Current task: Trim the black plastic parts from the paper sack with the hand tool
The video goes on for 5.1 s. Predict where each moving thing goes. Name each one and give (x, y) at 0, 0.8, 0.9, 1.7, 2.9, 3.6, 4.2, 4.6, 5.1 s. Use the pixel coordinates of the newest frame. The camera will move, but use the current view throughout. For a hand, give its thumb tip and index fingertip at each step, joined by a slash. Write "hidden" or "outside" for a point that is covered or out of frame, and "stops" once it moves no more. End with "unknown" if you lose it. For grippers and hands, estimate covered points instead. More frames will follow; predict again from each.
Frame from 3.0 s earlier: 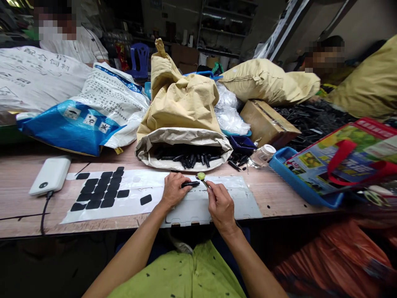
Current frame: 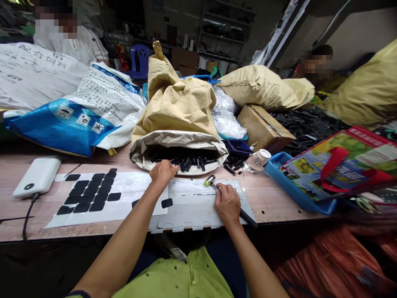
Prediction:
small mallet with yellow tip and black handle: (215, 186) (215, 187) (215, 187) (196, 191) (219, 187) (218, 186) (219, 186) (217, 187) (195, 190)
black plastic pen-shaped part: hidden (187, 189) (187, 188) (186, 189) (199, 256) hidden hidden hidden hidden
black plastic pen-shaped part: hidden hidden hidden hidden hidden hidden (181, 181) (188, 187) (186, 186)
left hand: (178, 166)/(173, 169) (185, 192)/(188, 188) (186, 191)/(189, 186) (189, 191)/(188, 188) (197, 254)/(199, 254) (176, 166)/(178, 167) (180, 183)/(180, 179) (188, 189)/(188, 185) (187, 189)/(188, 185)
right hand: (219, 191)/(218, 185) (219, 191)/(218, 185) (219, 191)/(218, 185) (202, 196)/(196, 187) (222, 190)/(220, 184) (222, 190)/(220, 184) (222, 191)/(220, 184) (221, 190)/(218, 183) (202, 193)/(196, 184)

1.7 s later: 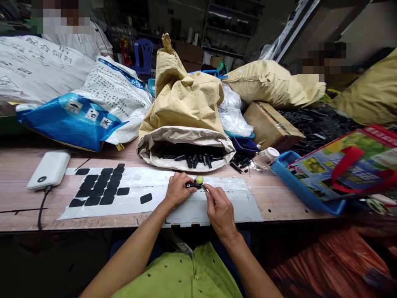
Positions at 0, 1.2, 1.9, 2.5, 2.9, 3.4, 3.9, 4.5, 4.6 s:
small mallet with yellow tip and black handle: (204, 188) (226, 185) (225, 184) (226, 184) (225, 184) (203, 187) (219, 183) (226, 186) (227, 185)
black plastic pen-shaped part: (194, 185) (208, 252) hidden hidden hidden hidden hidden hidden hidden
black plastic pen-shaped part: hidden hidden hidden (189, 178) (195, 183) (193, 183) (195, 183) (207, 208) (211, 243)
left hand: (196, 188)/(195, 185) (206, 249)/(208, 250) (184, 163)/(185, 164) (188, 179)/(187, 176) (195, 185)/(195, 182) (195, 186)/(195, 182) (194, 185)/(196, 182) (205, 208)/(209, 207) (207, 238)/(209, 240)
right hand: (210, 193)/(204, 184) (229, 188)/(227, 182) (229, 188)/(227, 182) (229, 189)/(227, 182) (229, 188)/(225, 180) (210, 190)/(203, 182) (222, 187)/(217, 178) (230, 190)/(227, 183) (230, 189)/(227, 183)

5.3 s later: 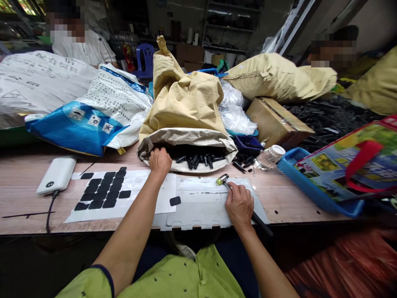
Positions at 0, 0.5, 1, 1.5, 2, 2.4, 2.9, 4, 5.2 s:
small mallet with yellow tip and black handle: (228, 185) (227, 186) (228, 186) (212, 186) (217, 187) (208, 190) (204, 189) (225, 186) (226, 185)
black plastic pen-shaped part: hidden (181, 167) (196, 186) (196, 186) (195, 186) (196, 185) (195, 185) (198, 188) hidden
left hand: (167, 154)/(166, 153) (180, 170)/(181, 167) (196, 189)/(196, 185) (196, 189)/(197, 184) (195, 188)/(196, 185) (196, 188)/(196, 183) (197, 189)/(197, 185) (200, 191)/(200, 188) unknown
right hand: (231, 190)/(229, 183) (231, 190)/(229, 183) (232, 190)/(229, 184) (214, 190)/(210, 182) (220, 191)/(215, 183) (212, 193)/(206, 185) (208, 192)/(203, 183) (229, 189)/(226, 182) (229, 189)/(227, 182)

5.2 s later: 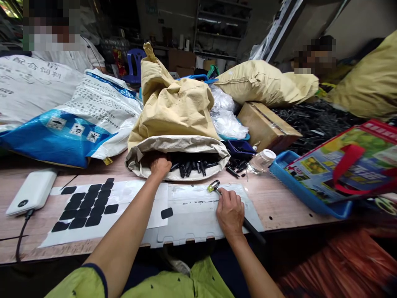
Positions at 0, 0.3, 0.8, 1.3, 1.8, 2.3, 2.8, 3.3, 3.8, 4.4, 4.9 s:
small mallet with yellow tip and black handle: (219, 192) (219, 192) (218, 193) (219, 193) (214, 192) (198, 199) (193, 196) (196, 198) (219, 191) stops
black plastic pen-shaped part: hidden hidden (189, 197) (185, 191) (187, 193) (186, 194) (186, 194) (186, 195) (186, 194) (195, 271) hidden
right hand: (222, 196)/(220, 189) (222, 196)/(220, 189) (222, 196)/(220, 189) (222, 197)/(219, 189) (217, 196)/(213, 187) (202, 203)/(196, 194) (196, 200)/(191, 190) (202, 201)/(197, 192) (222, 195)/(220, 188) stops

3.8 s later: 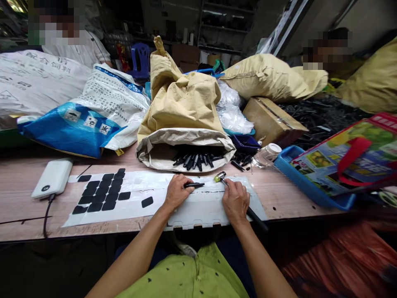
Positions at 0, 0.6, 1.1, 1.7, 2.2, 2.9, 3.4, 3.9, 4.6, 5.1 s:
small mallet with yellow tip and black handle: (225, 183) (225, 183) (225, 182) (225, 183) (225, 184) (198, 187) (211, 183) (220, 184) stops
black plastic pen-shaped part: (194, 185) (204, 254) hidden hidden hidden hidden hidden hidden hidden hidden
black plastic pen-shaped part: hidden hidden hidden (177, 173) (190, 185) (189, 184) (190, 185) (191, 184) (191, 183) (213, 259)
left hand: (191, 187)/(193, 184) (202, 253)/(203, 252) (199, 182)/(202, 183) (177, 176)/(177, 174) (190, 188)/(190, 184) (191, 188)/(191, 184) (191, 188)/(191, 184) (191, 181)/(191, 185) (190, 179)/(187, 187) (211, 248)/(209, 252)
right hand: (228, 186)/(226, 180) (227, 186)/(226, 180) (227, 186)/(226, 180) (228, 186)/(226, 180) (228, 187)/(225, 180) (203, 190)/(198, 181) (214, 187)/(209, 178) (223, 188)/(220, 180) stops

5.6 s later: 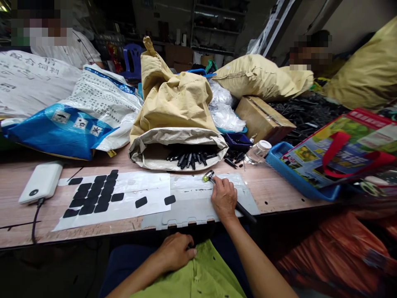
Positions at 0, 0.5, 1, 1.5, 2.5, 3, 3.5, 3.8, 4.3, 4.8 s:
small mallet with yellow tip and black handle: (214, 182) (214, 182) (214, 182) (214, 181) (202, 183) (220, 179) stops
black plastic pen-shaped part: hidden hidden (186, 173) (188, 184) (189, 184) (189, 182) (198, 195) (197, 248) hidden hidden
left hand: (197, 248)/(195, 248) (182, 158)/(179, 162) (185, 175)/(183, 174) (187, 186)/(186, 183) (186, 186)/(186, 183) (184, 180)/(185, 184) (193, 191)/(191, 202) (195, 241)/(190, 252) (195, 184)/(194, 189) (178, 170)/(175, 171)
right hand: (216, 185)/(214, 178) (216, 185)/(214, 178) (217, 184)/(214, 178) (218, 184)/(214, 177) (207, 186)/(202, 179) (223, 183)/(221, 177) stops

